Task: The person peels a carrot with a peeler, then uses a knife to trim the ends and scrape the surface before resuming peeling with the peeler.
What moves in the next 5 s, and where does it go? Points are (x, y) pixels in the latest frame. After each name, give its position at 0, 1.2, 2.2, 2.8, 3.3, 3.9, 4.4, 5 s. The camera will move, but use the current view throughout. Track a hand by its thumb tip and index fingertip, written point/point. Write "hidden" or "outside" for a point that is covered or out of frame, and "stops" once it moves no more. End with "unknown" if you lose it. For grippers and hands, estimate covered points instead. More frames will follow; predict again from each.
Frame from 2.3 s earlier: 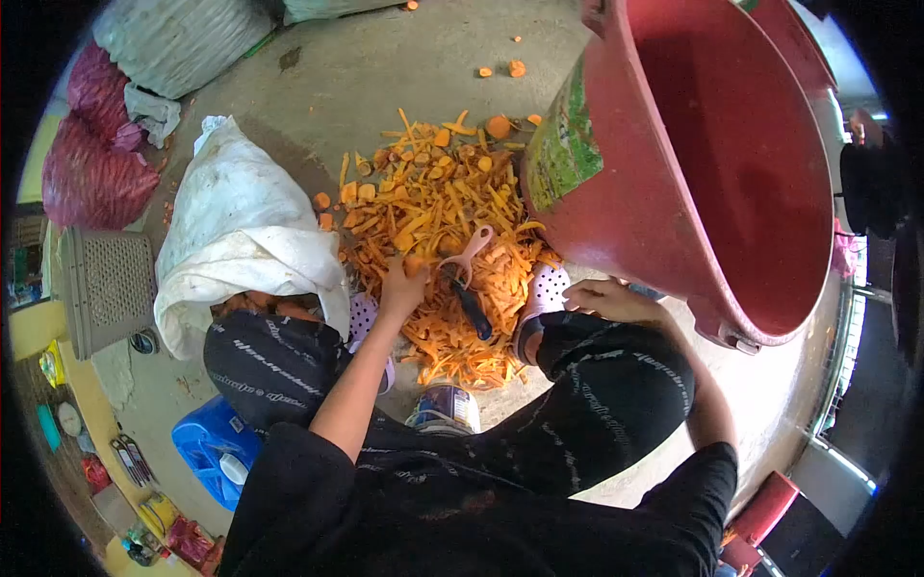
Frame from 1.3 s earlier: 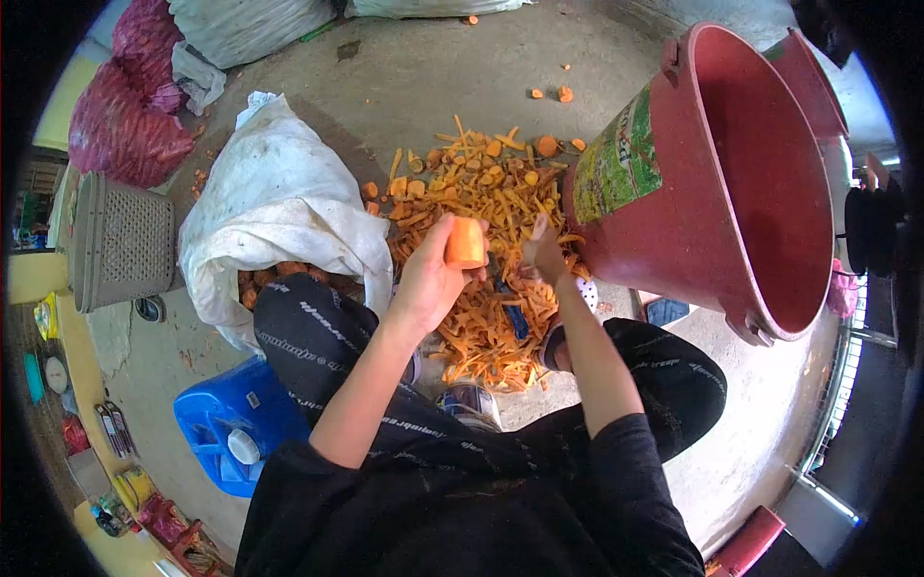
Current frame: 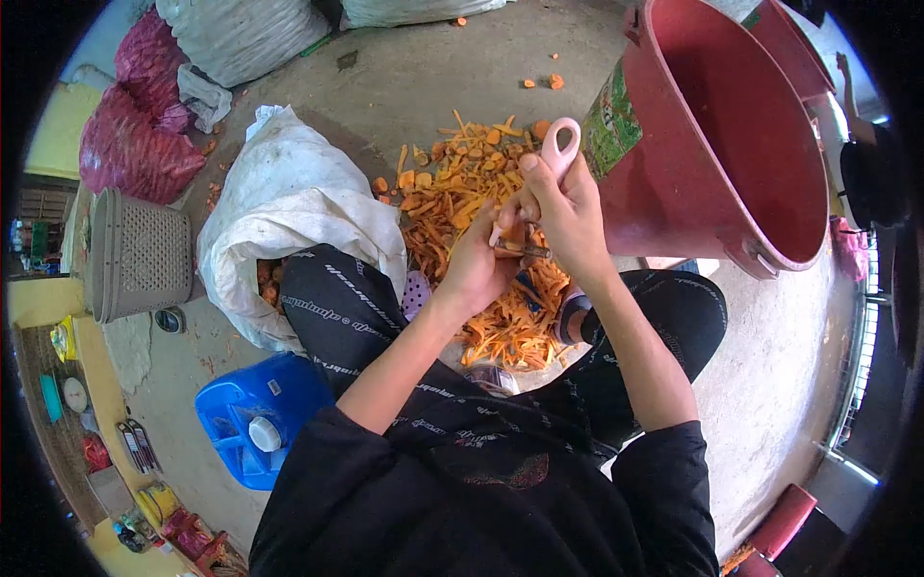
short carrot piece: (510, 235) (507, 241) (507, 242) (506, 238) (502, 239) (511, 250) (499, 237) (514, 255)
pink Y-shaped peeler: (539, 190) (537, 186) (541, 191) (574, 155) (538, 193) (551, 140) (540, 195) (557, 136)
left hand: (480, 202)/(514, 213) (476, 201)/(517, 217) (477, 198)/(513, 223) (484, 201)/(517, 214) (471, 199)/(496, 219) (488, 210)/(522, 233) (472, 199)/(510, 220) (483, 211)/(521, 235)
right hand: (532, 158)/(537, 162) (531, 155)/(537, 156) (531, 161)/(538, 160) (569, 120)/(576, 124) (525, 162)/(533, 162) (538, 115)/(547, 112) (533, 161)/(540, 162) (547, 111)/(554, 112)

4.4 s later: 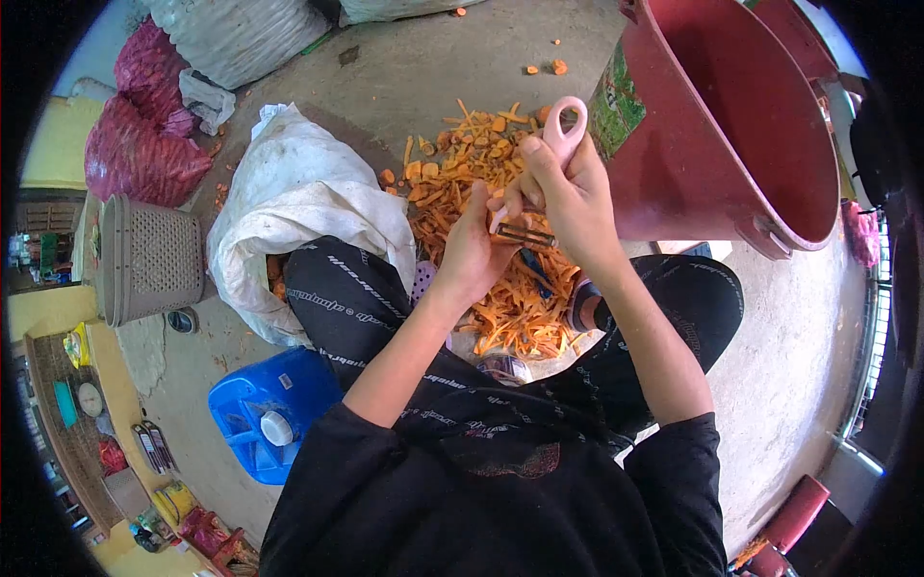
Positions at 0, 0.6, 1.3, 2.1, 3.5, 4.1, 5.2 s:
short carrot piece: (502, 219) (518, 237) (510, 222) (507, 217) (512, 227) (506, 219) (509, 218)
pink Y-shaped peeler: (541, 175) (558, 116) (575, 126) (542, 183) (541, 182) (583, 146) (582, 147)
left hand: (474, 182)/(513, 201) (485, 194)/(526, 217) (500, 194)/(519, 204) (469, 186)/(525, 202) (478, 184)/(527, 199) (484, 187)/(520, 202) (485, 185)/(528, 201)
right hand: (531, 138)/(540, 140) (545, 90)/(553, 91) (558, 113)/(567, 101) (549, 122)/(541, 149) (549, 113)/(539, 145) (600, 89)/(579, 108) (593, 91)/(574, 113)

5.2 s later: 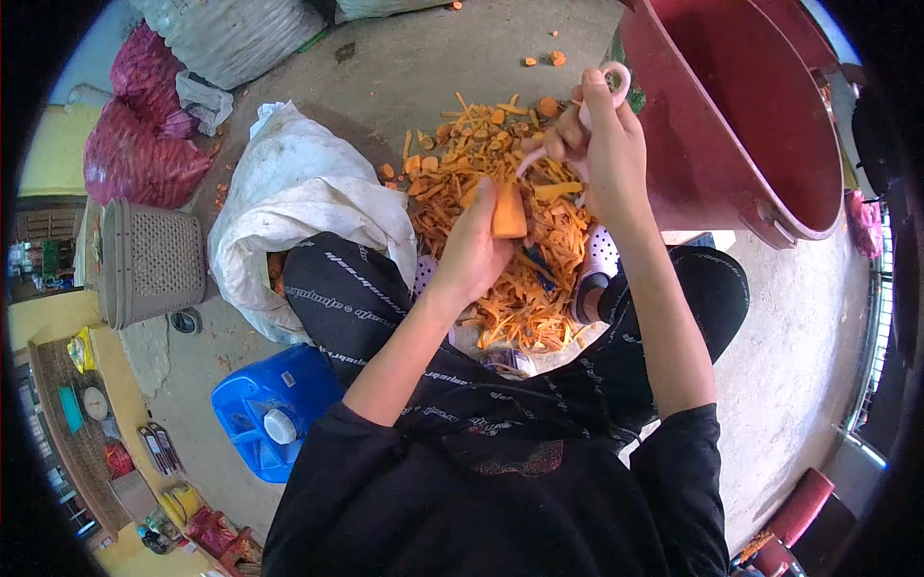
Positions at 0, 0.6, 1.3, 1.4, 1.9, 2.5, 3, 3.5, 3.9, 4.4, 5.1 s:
short carrot piece: (508, 209) (493, 197) (500, 198) (502, 199) (527, 233) (505, 206) (510, 212) (501, 206) (510, 221) (500, 201) (512, 161)
pink Y-shaped peeler: (580, 134) (574, 131) (544, 168) (543, 169) (593, 105) (547, 172) (612, 110) (541, 174) (616, 103) (564, 146) (564, 184)
left hand: (482, 175)/(527, 191) (457, 169)/(503, 175) (469, 176)/(511, 182) (469, 177)/(514, 181) (491, 188)/(544, 218) (471, 176)/(527, 191) (482, 173)/(522, 196) (473, 180)/(510, 194) (483, 183)/(521, 209) (471, 171)/(501, 176) (488, 272)/(489, 266)
right hand: (590, 77)/(572, 100) (572, 97)/(563, 113) (547, 105)/(543, 136) (544, 108)/(540, 137) (600, 54)/(595, 83) (545, 108)/(541, 141) (616, 57)/(612, 86) (542, 112)/(540, 141) (612, 59)/(601, 70) (529, 154)/(541, 131) (538, 161)/(533, 164)

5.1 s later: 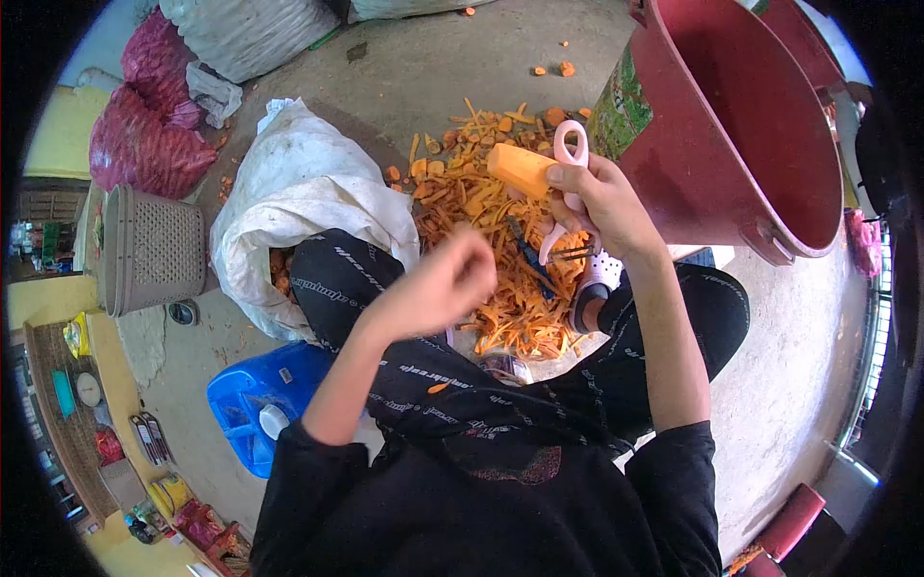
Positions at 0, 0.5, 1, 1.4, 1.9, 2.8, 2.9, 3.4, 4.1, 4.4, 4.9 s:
short carrot piece: (523, 170) (535, 164) (580, 164) (531, 143) (477, 161) (521, 205) (517, 203) (520, 205) (527, 219) (525, 212) (539, 234)
pink Y-shaped peeler: (572, 195) (583, 201) (592, 201) (567, 194) (605, 151) (635, 138) (636, 144) (579, 177) (646, 138) (587, 176) (632, 128)
small carrot peel scrap: (436, 388) (440, 387) (477, 314) hidden hidden hidden hidden hidden hidden hidden hidden
left hand: (494, 277)/(494, 272) (434, 406)/(451, 387) (462, 328)/(481, 316) (487, 125)/(527, 128) (452, 128)/(492, 141) (518, 171)/(538, 185) (504, 165)/(533, 179) (503, 169)/(531, 177) (509, 172)/(541, 198) (508, 169)/(539, 185) (523, 180)/(557, 204)
right hand: (547, 172)/(542, 174) (578, 149)/(553, 161) (603, 144)/(577, 163) (568, 144)/(542, 154) (619, 108)/(606, 113) (638, 111)/(644, 102) (652, 110)/(647, 102) (616, 112)/(604, 125) (687, 84)/(676, 92) (626, 111)/(609, 118) (669, 73)/(656, 89)

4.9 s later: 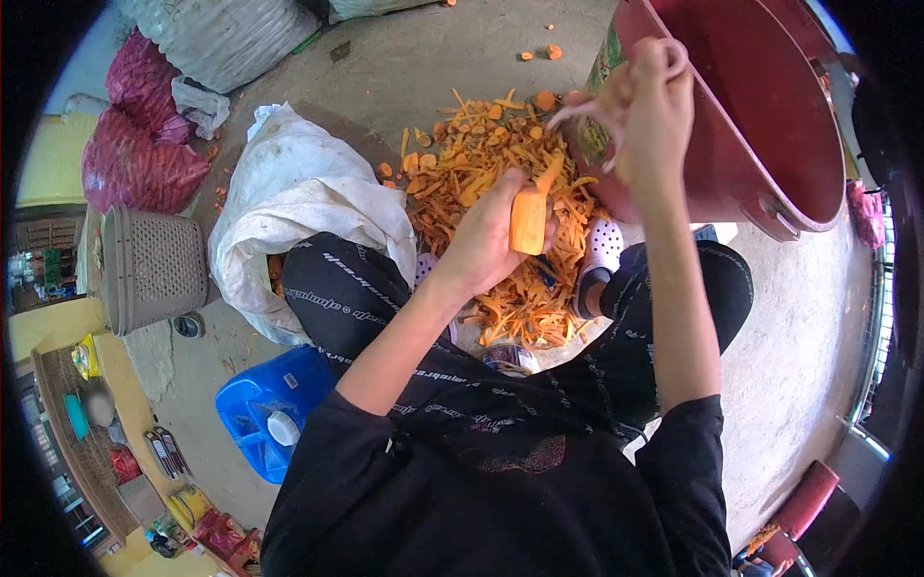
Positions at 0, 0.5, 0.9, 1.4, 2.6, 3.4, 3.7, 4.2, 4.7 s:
short carrot piece: (528, 222) (513, 202) (529, 225) (513, 205) (511, 200) hidden hidden hidden hidden
pink Y-shaped peeler: (618, 104) (577, 156) (650, 101) (575, 163) (628, 131) (606, 140) (566, 133) (538, 181) (548, 183)
left hand: (508, 167)/(546, 190) (494, 155)/(532, 170) (510, 170)/(539, 198) (497, 165)/(534, 166) (492, 160)/(520, 180) (324, 130)/(350, 118) (233, 251)/(241, 249) (302, 297)/(301, 295) (337, 279)/(312, 274)
right hand: (653, 43)/(641, 61) (611, 85)/(594, 95) (666, 52)/(654, 64) (610, 91)/(598, 100) (654, 77)/(648, 85) (608, 109)/(614, 111) (568, 114)/(572, 103) (537, 185)/(548, 170) (533, 224)/(541, 213)

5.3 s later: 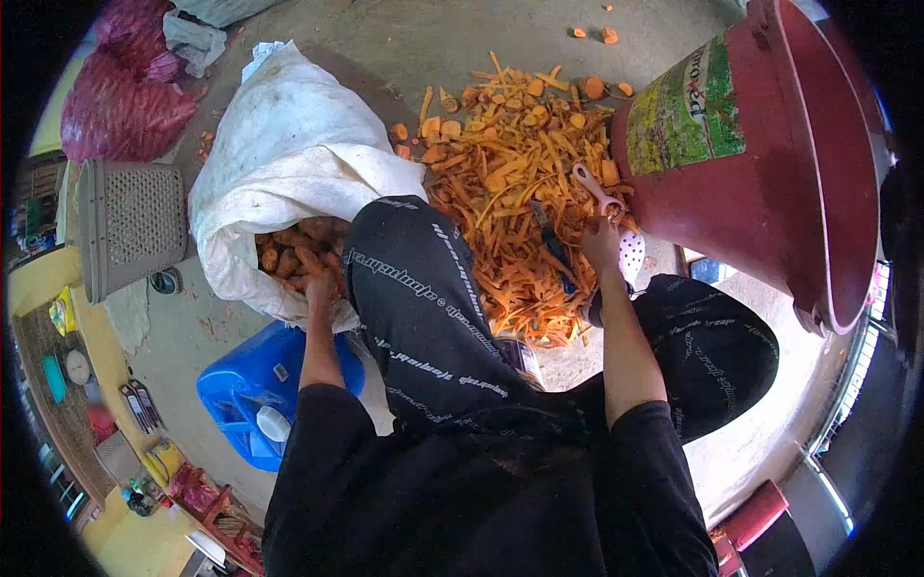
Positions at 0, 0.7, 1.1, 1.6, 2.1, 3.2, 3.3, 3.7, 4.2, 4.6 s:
dark-handled knife: (554, 245) (566, 271) (616, 188) (609, 227) (608, 218) (656, 214) (646, 212) (636, 209) (589, 219) (594, 236)
long unpeeled carrot: (313, 265) (283, 161) (565, 165) (560, 225) (562, 217) (565, 197) (573, 205) (568, 204) (531, 188) (538, 189)
left hand: (332, 267)/(320, 258) (260, 185)/(303, 123) (555, 123)/(559, 126) (544, 174)/(574, 183) (536, 172)/(567, 172) (526, 163)/(563, 156) (536, 170)/(572, 163) (558, 177)/(587, 169) (521, 165)/(551, 161) (521, 160)/(551, 159)
right hand: (590, 225)/(595, 219) (561, 258)/(571, 250) (628, 221)/(633, 201) (562, 295)/(626, 242) (553, 275)/(625, 239) (600, 272)/(655, 232) (585, 284)/(655, 237) (575, 285)/(650, 236) (557, 250)/(612, 242) (574, 261)/(613, 250)

